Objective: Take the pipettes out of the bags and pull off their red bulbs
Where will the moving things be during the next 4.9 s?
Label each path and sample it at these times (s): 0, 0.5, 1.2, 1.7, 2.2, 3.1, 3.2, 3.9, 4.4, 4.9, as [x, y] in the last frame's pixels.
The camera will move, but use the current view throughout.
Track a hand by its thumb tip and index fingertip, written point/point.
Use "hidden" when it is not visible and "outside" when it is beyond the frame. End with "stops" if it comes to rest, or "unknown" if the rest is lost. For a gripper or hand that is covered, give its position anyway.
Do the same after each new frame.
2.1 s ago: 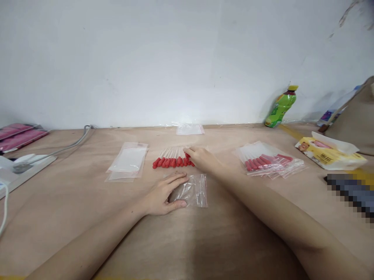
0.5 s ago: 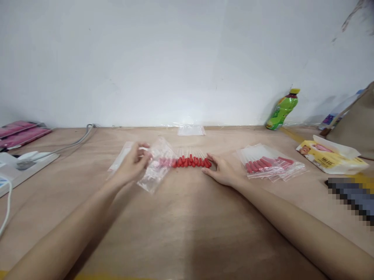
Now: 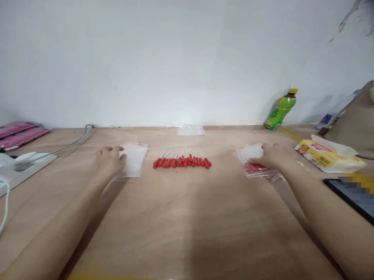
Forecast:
clear zip bag: [260, 160] [259, 158] [258, 154] [200, 199] [182, 198] [182, 197] [182, 197] [183, 197] [182, 195] [184, 192]
left hand: [128, 154]/[127, 150] [187, 168]/[191, 159] [139, 152]/[134, 150] unknown

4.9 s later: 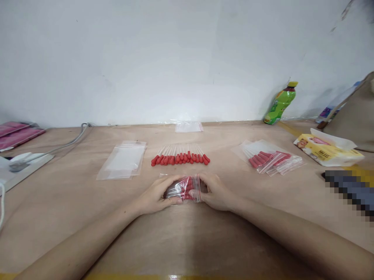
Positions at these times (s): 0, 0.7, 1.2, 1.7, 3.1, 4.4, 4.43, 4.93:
bunch of red-bulb pipettes: [186, 187] [191, 183] [223, 151] [202, 153] stops
red-bulb pipette: hidden [180, 194] [180, 194] [180, 194] [180, 194] [217, 142] [214, 145] [207, 154]
left hand: [181, 200]/[186, 177] [180, 199]/[184, 180] [179, 198]/[182, 180] [179, 198]/[182, 179] [178, 198]/[181, 177] [185, 211]/[198, 193] [185, 211]/[198, 193] [176, 178]/[170, 175]
right hand: [192, 193]/[192, 187] [198, 188]/[194, 184] [232, 152]/[227, 147] [209, 155]/[199, 149] [209, 163]/[208, 157] [222, 147]/[226, 146] [219, 149]/[223, 148] [218, 153]/[215, 154]

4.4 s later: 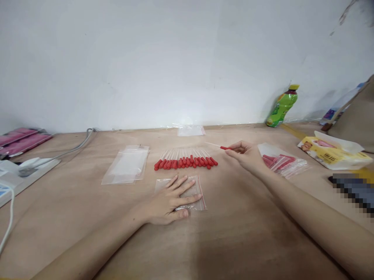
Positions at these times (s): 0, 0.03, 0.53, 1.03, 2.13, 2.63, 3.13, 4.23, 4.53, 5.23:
clear zip bag: [181, 193] [181, 193] [180, 196] [178, 198] [130, 164] [131, 167] stops
clear zip bag: [269, 159] [269, 159] [269, 159] [266, 160] [185, 207] [187, 205] [186, 204] [187, 205] [185, 205] [183, 202]
red-bulb pipette: [220, 146] [217, 149] [211, 158] stops
left hand: [189, 216]/[202, 198] [189, 216]/[202, 198] [179, 182]/[174, 180] [177, 188]/[173, 180] [136, 154]/[129, 145] [202, 206]/[211, 200] [202, 202]/[212, 196] [203, 202]/[211, 199] [201, 198]/[206, 199] [190, 188]/[193, 187]
right hand: [225, 151]/[229, 150] [222, 152]/[226, 151] [221, 157]/[219, 157] [258, 157]/[267, 156] [189, 186]/[191, 179] [218, 199]/[215, 200] [213, 201]/[212, 202] [213, 203]/[214, 206] [211, 202]/[208, 204] [210, 205]/[210, 204]

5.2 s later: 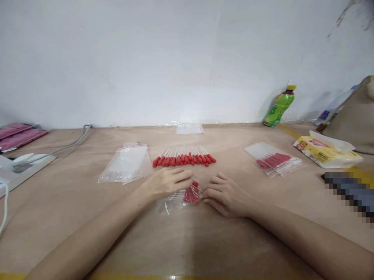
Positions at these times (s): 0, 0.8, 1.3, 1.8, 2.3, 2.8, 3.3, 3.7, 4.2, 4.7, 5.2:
clear zip bag: [181, 197] [183, 192] stops
bunch of red-bulb pipettes: hidden hidden [186, 186] [188, 186] [197, 187] [232, 159] [221, 152] [216, 154] stops
left hand: [188, 184]/[191, 183] [182, 207]/[187, 180] [182, 198]/[187, 177] stops
right hand: [207, 201]/[207, 200] [197, 197]/[199, 193] [195, 192]/[193, 182] [197, 188]/[194, 189] [208, 195]/[202, 187] [242, 157]/[239, 153] [219, 157]/[222, 153] [216, 157]/[216, 155] [223, 156]/[221, 157] [223, 155]/[224, 154] [197, 200]/[197, 196]

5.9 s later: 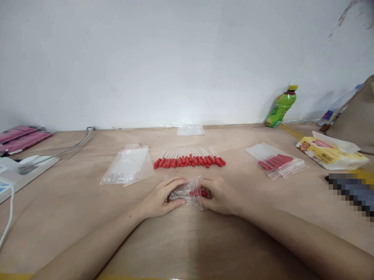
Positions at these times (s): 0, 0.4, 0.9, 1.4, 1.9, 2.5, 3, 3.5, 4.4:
clear zip bag: [184, 193] [186, 193] [181, 201] [182, 204] [182, 205] [180, 202] [177, 198] [134, 167] [130, 179]
clear zip bag: [273, 160] [273, 160] [273, 160] [273, 160] [273, 160] [273, 160] [271, 157] [278, 139] [189, 196]
small bunch of red-bulb pipettes: [191, 193] [208, 183] [232, 142] [220, 156] stops
left hand: [184, 202]/[189, 182] [182, 207]/[190, 184] [182, 199]/[189, 193] [185, 206]/[197, 193] [185, 206]/[197, 193] [179, 187]/[181, 181] [175, 184]/[171, 186] [129, 161]/[123, 159] [187, 198]/[194, 189]
right hand: [200, 197]/[200, 196] [220, 185]/[216, 184] [241, 146]/[242, 146] [221, 156]/[221, 158] [227, 152]/[226, 156] [216, 170]/[216, 171] [261, 158]/[264, 156] [266, 135]/[268, 135] [205, 186]/[206, 189]

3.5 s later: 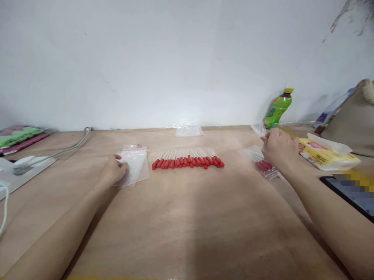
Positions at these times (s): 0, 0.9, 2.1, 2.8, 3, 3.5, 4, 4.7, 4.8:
clear zip bag: [132, 168] [128, 180] stops
clear zip bag: [275, 141] [187, 196] [178, 197] [177, 196] [177, 196] [177, 192] [182, 193] stops
bunch of red-bulb pipettes: hidden hidden hidden hidden hidden hidden [183, 187] [191, 184] [196, 181]
left hand: [127, 162]/[121, 159] [185, 199]/[192, 190] [191, 191]/[201, 188] [190, 190]/[195, 194] [191, 192]/[195, 194] [176, 183]/[186, 183] [178, 204]/[183, 182] [178, 201]/[183, 182] [177, 200]/[182, 182]
right hand: [263, 137]/[265, 136] [203, 187]/[204, 189] [202, 191]/[202, 195] [200, 194]/[199, 198] [199, 195]/[198, 198] [199, 199]/[197, 195] [193, 193]/[196, 191] [198, 187]/[192, 185] [201, 183]/[196, 181]

